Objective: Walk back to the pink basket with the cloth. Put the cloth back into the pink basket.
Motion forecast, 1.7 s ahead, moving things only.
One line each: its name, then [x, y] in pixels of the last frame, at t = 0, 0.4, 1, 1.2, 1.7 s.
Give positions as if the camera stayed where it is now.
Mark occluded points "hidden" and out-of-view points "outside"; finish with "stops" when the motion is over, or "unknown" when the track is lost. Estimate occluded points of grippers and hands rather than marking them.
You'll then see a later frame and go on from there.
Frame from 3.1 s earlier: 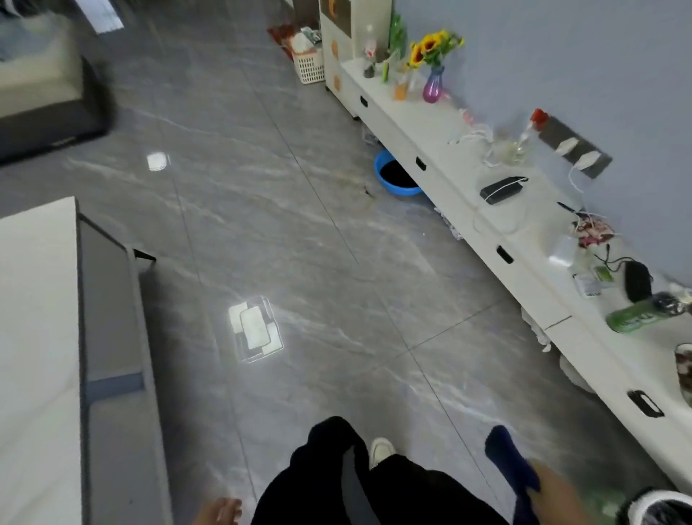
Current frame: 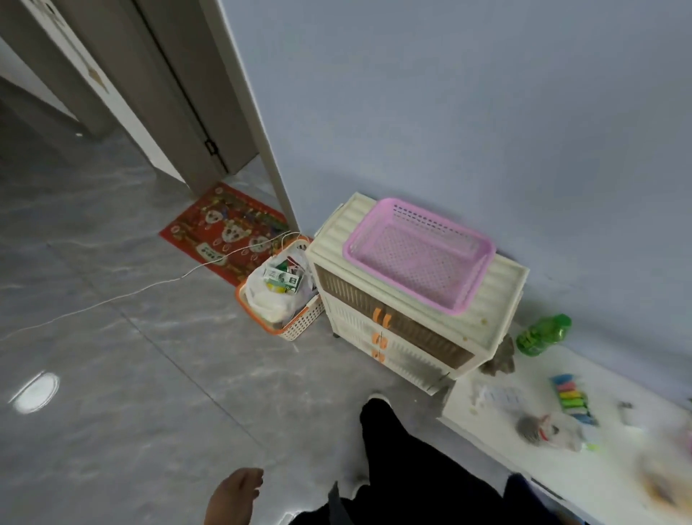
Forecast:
dark blue cloth: hidden [482, 357] [475, 247] [456, 242] [410, 257]

